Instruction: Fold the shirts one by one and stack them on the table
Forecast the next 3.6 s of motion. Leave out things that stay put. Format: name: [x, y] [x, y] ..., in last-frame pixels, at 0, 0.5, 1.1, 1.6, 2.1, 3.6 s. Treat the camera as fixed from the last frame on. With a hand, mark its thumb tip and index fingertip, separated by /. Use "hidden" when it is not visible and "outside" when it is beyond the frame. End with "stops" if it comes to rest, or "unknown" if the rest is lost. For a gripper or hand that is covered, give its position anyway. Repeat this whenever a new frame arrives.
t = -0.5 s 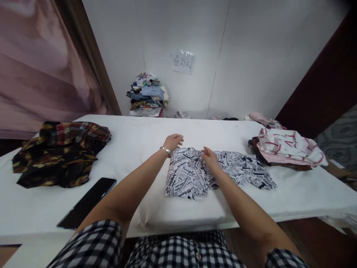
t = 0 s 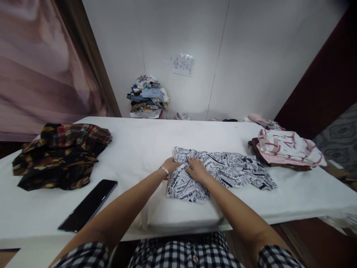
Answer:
black and white newspaper-print shirt: [219, 170] [202, 166] [202, 166] [202, 165] [203, 165] [216, 167]
left hand: [180, 162]/[178, 162] [161, 158]/[158, 160] [160, 169]/[156, 159] [164, 177]/[157, 162] [161, 179]/[158, 164] [187, 161]/[184, 157]
right hand: [186, 167]/[186, 159] [184, 172]/[182, 164] [186, 173]/[180, 174] [187, 176]/[178, 171] [180, 178]/[179, 181] [218, 182]/[213, 180]

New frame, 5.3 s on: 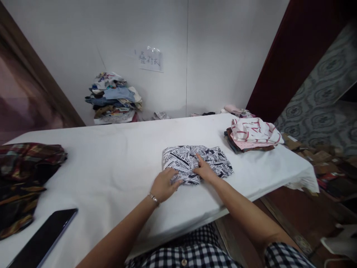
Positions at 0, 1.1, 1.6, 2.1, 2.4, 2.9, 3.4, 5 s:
black and white newspaper-print shirt: [195, 162] [173, 171] [174, 171] [173, 171] [171, 172] [172, 171] [173, 172] [176, 173]
left hand: [178, 180]/[179, 176] [146, 172]/[143, 171] [146, 172]/[143, 172] [146, 172]/[143, 171] [147, 173]/[144, 171] [146, 172]/[144, 172] [147, 171]/[142, 170] [175, 159]/[174, 151]
right hand: [194, 170]/[194, 152] [194, 171]/[195, 161] [210, 157]/[209, 154] [205, 152]/[205, 150] [204, 169]/[202, 166] [175, 178]/[171, 169] [174, 178]/[168, 167] [175, 175]/[177, 178]

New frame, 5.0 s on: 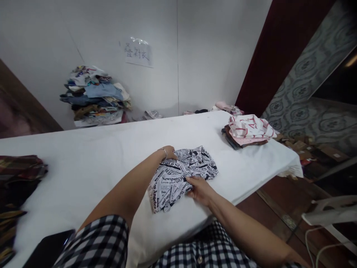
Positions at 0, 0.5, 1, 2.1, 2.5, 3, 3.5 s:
black and white newspaper-print shirt: [181, 175] [172, 152] [174, 178] [173, 180] [175, 179] stops
left hand: [177, 160]/[174, 152] [164, 132]/[162, 133] [160, 202]/[157, 200] unknown
right hand: [185, 178]/[185, 180] [187, 151]/[189, 151] [201, 188]/[193, 191] [188, 164]/[190, 155] [195, 168]/[193, 158] [190, 167]/[188, 153] [199, 165]/[200, 157]

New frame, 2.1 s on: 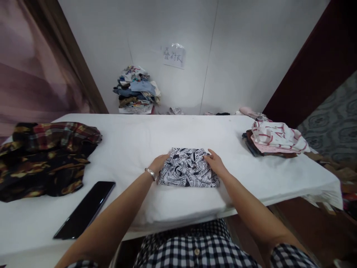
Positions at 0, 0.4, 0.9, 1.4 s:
right hand: [203, 157]/[207, 150] [209, 162]/[209, 153] [205, 160]/[205, 147] [214, 159]/[216, 153]

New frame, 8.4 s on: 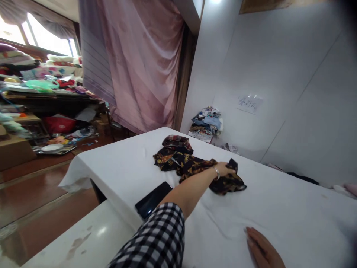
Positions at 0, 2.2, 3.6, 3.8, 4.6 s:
black shirt with gold floral print: hidden [246, 197] [265, 193] [262, 193] [253, 195]
right hand: [251, 240]/[245, 233] [310, 224]/[302, 220] outside/[327, 212] unknown

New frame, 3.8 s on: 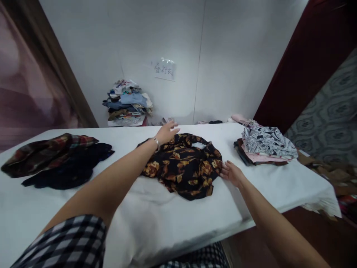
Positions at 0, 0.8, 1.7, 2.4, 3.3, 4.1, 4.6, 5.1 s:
black shirt with gold floral print: [180, 155] [176, 160] [176, 160] [178, 158] [176, 166] [177, 170] [179, 170] [181, 168]
left hand: [178, 129]/[177, 126] [192, 197]/[193, 192] [224, 187]/[228, 177] [162, 180]/[159, 174] [135, 185]/[144, 178] [188, 147]/[186, 138] [188, 137]/[189, 138] [217, 126]/[216, 123]

